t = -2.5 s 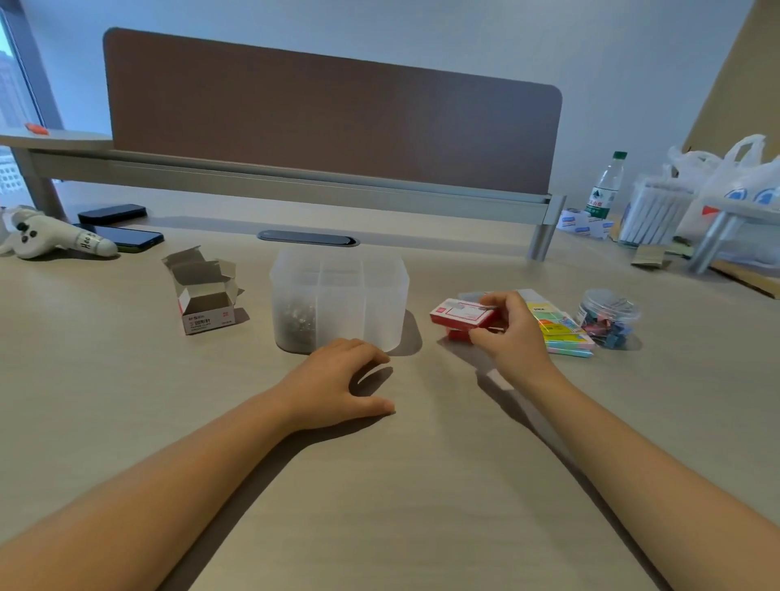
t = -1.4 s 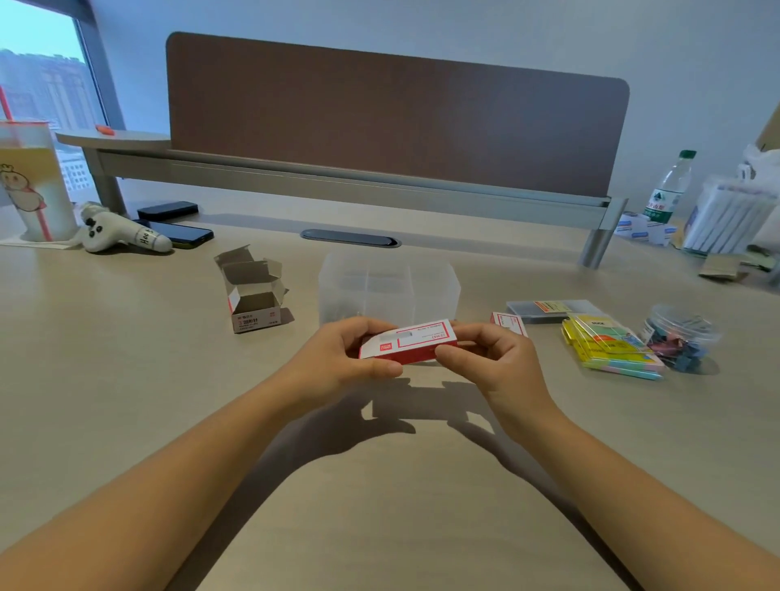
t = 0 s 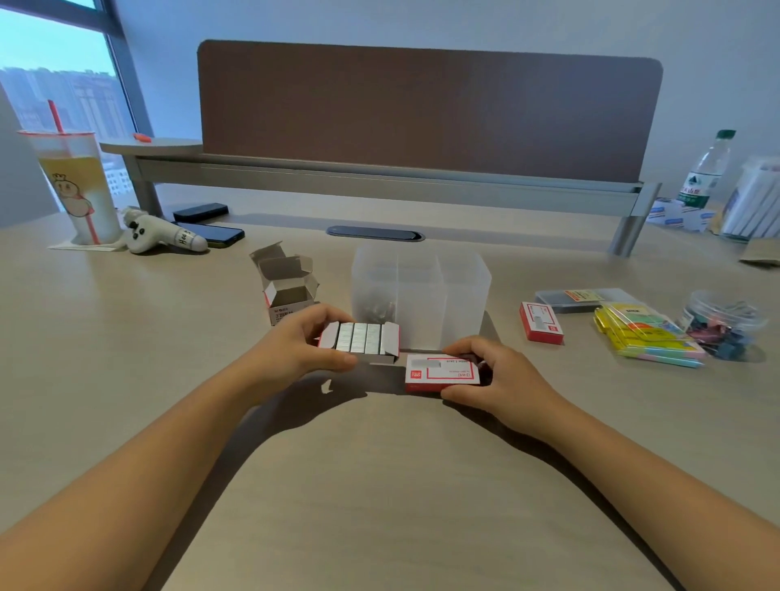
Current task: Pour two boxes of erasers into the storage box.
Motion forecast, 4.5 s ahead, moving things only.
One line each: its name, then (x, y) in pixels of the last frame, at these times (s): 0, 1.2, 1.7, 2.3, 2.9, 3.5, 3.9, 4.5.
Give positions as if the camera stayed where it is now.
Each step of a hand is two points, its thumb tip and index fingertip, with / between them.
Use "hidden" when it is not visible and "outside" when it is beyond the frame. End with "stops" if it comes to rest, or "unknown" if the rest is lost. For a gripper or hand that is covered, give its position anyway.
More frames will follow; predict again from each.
cardboard inner box tray: (360, 344) (405, 249) (402, 240) (405, 255) (413, 257) (415, 257) (417, 252) (417, 246)
bunch of silver staple strips: (360, 338) (408, 245) (405, 240) (407, 260) (414, 264) stops
left hand: (358, 354)/(359, 320) (405, 237)/(395, 216) (399, 229)/(397, 201) (404, 247)/(412, 213) (413, 227)/(422, 215) (417, 227)/(423, 218) (416, 219)/(424, 210) (419, 208)/(425, 198)
right hand: (436, 380)/(437, 340) (425, 241)/(426, 235) (421, 240)/(416, 231) (414, 256)/(409, 238) (429, 259)/(418, 253) (430, 258)/(421, 255) (435, 251)/(424, 247) (436, 240)/(425, 236)

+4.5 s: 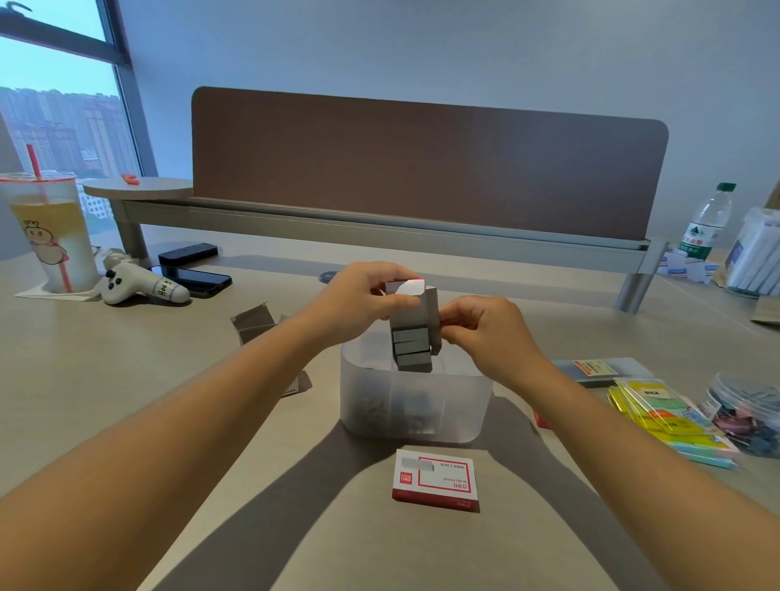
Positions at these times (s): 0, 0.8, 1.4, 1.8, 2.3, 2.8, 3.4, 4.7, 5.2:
red and white box sleeve: (435, 479) (435, 479) (435, 479) (435, 479) (403, 479) (281, 416) (270, 388) stops
red and white box sleeve: (540, 420) (540, 420) (540, 420) (540, 420) (540, 420) (540, 420) (540, 420) (527, 475) (440, 467)
cardboard inner box tray: (414, 322) (414, 313) (408, 323) (426, 381) (292, 452) (211, 411) (197, 400) (187, 405) (187, 405)
bunch of silver staple strips: (412, 349) (417, 407) stops
left hand: (418, 284)/(424, 269) (408, 274)/(412, 254) (395, 333)/(400, 267) (399, 401)/(402, 350) (280, 476)/(269, 430) (208, 430)/(164, 412) (224, 428)/(200, 370) (477, 508)/(461, 421) (443, 485)/(442, 421)
right hand: (435, 316)/(424, 309) (438, 297)/(425, 283) (423, 292)/(415, 290) (440, 345)/(433, 339) (417, 514)/(413, 471) (263, 487)/(278, 406) (276, 478)/(281, 417) (534, 484)/(543, 442) (478, 456)/(467, 429)

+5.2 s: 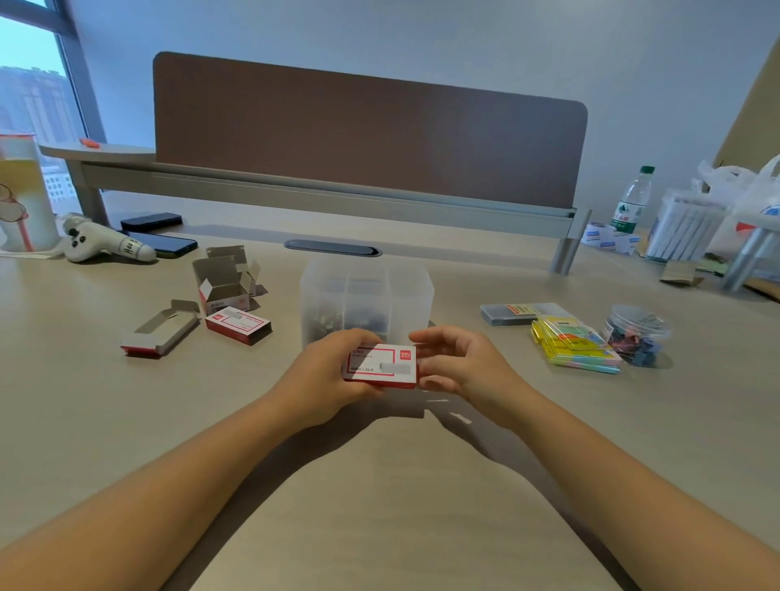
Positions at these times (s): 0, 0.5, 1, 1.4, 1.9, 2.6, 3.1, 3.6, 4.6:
red and white box sleeve: (383, 366) (377, 366) (370, 361) (370, 360) (378, 364) (391, 369) (379, 372) (377, 379) (356, 391)
cardboard inner box tray: hidden hidden hidden hidden (340, 362) (343, 367) (313, 367) (271, 360) (344, 262)
bunch of silver staple strips: hidden hidden hidden hidden hidden hidden (320, 363) (276, 356) (348, 264)
left hand: (386, 380)/(387, 335) (384, 378)/(388, 330) (378, 379)/(378, 334) (382, 374)/(368, 340) (373, 378)/(366, 343) (360, 386)/(368, 345) (316, 376)/(323, 350) (266, 373)/(273, 341) (332, 253)/(329, 227)
right hand: (413, 356)/(405, 336) (393, 357)/(393, 350) (396, 358)/(391, 344) (398, 356)/(394, 341) (385, 373)/(383, 344) (384, 378)/(387, 343) (375, 383)/(376, 353) (372, 389)/(371, 355) (360, 258)/(362, 253)

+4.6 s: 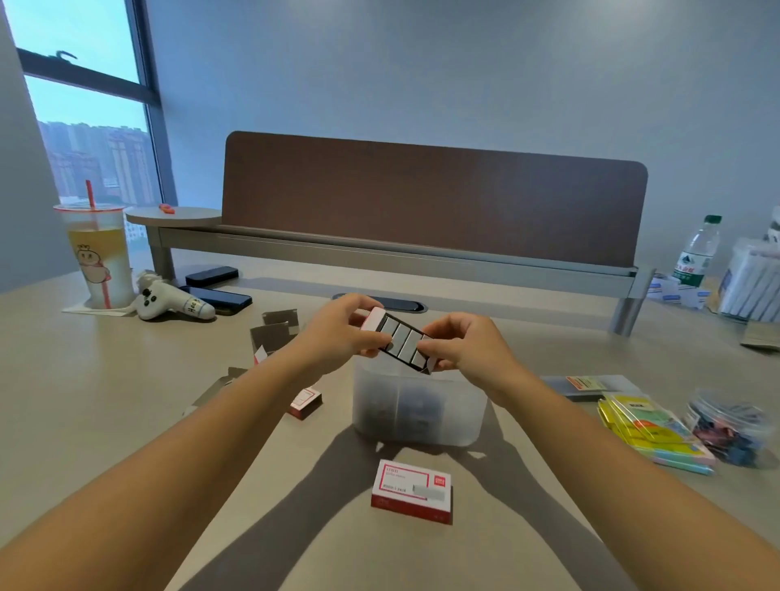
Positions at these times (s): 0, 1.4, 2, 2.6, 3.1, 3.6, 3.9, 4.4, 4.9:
red and white box sleeve: (412, 491) (412, 491) (412, 491) (412, 491) (412, 491) (412, 491) (397, 481) (284, 414) (282, 393)
cardboard inner box tray: (400, 340) (417, 335) (422, 318) (415, 320) (409, 317) (367, 407) (299, 442) (219, 419) (216, 415)
bunch of silver staple strips: (403, 341) (417, 347) (424, 357) (421, 375) stops
left hand: (389, 332)/(385, 303) (409, 303)/(419, 292) (412, 286)/(422, 268) (407, 280)/(417, 264) (391, 301)/(393, 268) (351, 409)/(348, 379) (293, 447)/(279, 417) (221, 430)/(197, 414) (237, 415)/(227, 374)
right hand: (416, 337)/(418, 331) (428, 333)/(424, 333) (441, 313)/(431, 312) (431, 308)/(422, 306) (427, 306)/(418, 306) (417, 382)/(418, 373) (406, 495)/(403, 471) (268, 460)/(284, 401) (291, 450)/(293, 409)

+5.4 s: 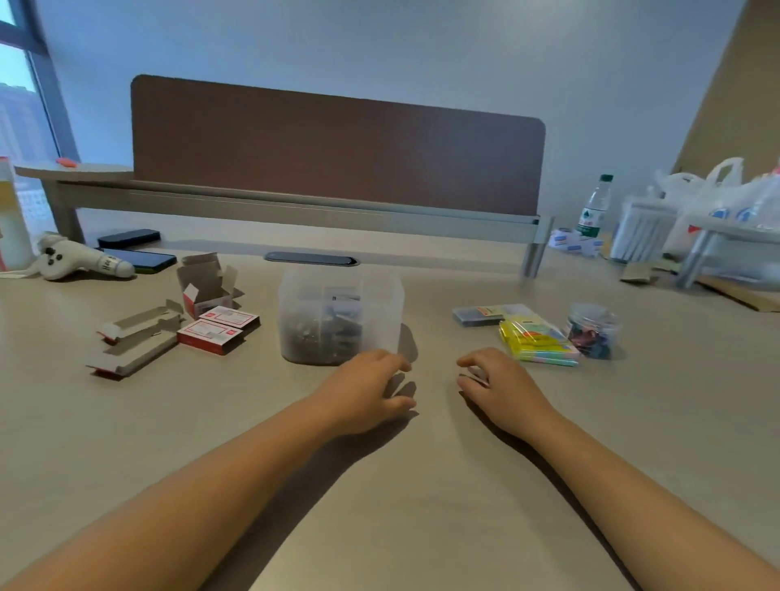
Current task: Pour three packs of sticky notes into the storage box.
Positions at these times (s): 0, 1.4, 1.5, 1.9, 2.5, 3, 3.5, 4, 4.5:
small clear wrapper with yellow label: (534, 336) (428, 344) (410, 345) (384, 343) (383, 341) (376, 337) (369, 329) (358, 325) (328, 306)
multicolored sticky tab card: hidden (442, 345) (425, 344) (396, 344) (395, 342) (390, 338) (387, 329) (380, 324) (384, 307)
left hand: (420, 393)/(414, 358) (430, 327)/(423, 310) (410, 324)/(402, 315) (379, 317)/(372, 311) (383, 317)/(373, 303) (365, 313)/(358, 299) (354, 305)/(351, 294) (342, 302)/(338, 289) (311, 284)/(305, 276)
right hand: (455, 375)/(452, 357) (446, 322)/(438, 311) (431, 318)/(423, 312) (413, 319)/(409, 321) (401, 326)/(415, 328) (419, 331)/(427, 319) (402, 321)/(397, 320) (388, 321)/(386, 319) (397, 296)/(394, 297)

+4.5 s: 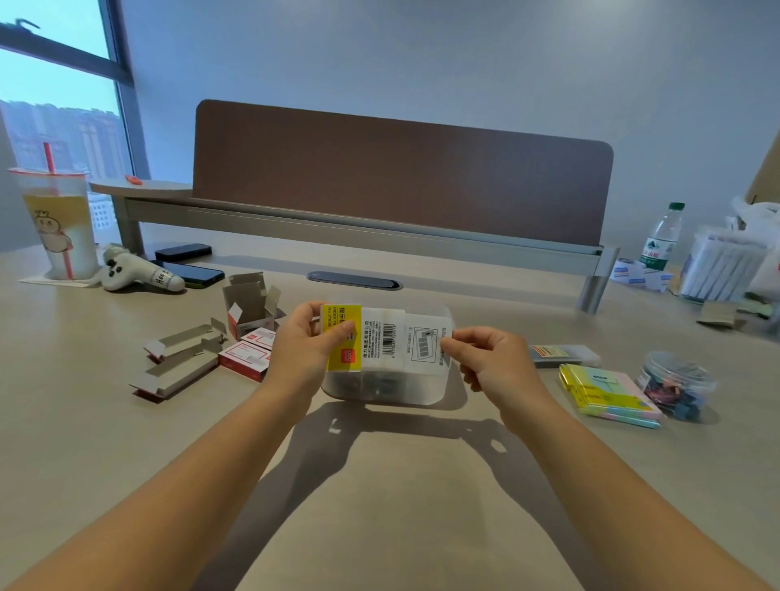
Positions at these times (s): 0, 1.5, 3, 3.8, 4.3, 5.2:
red and white box sleeve: (245, 359) (245, 359) (245, 359) (217, 348) (232, 347) (232, 347)
small clear wrapper with yellow label: (362, 338) (347, 316) (304, 417) (209, 377) (236, 380) (236, 380)
multicolored sticky tab card: (424, 344) (444, 305) (424, 344) stops
large yellow sticky note pack: (608, 391) (608, 391) (608, 391) (608, 391) (602, 388) (523, 368)
left hand: (346, 314)/(340, 305) (331, 294)/(327, 284) (313, 402)/(300, 368) (308, 404)/(300, 356) (496, 461)/(484, 417) (493, 387)/(470, 344)
right hand: (440, 333)/(437, 334) (452, 286)/(448, 263) (383, 445)/(384, 408) (385, 445)/(383, 409) (551, 417)/(548, 387) (561, 360)/(550, 340)

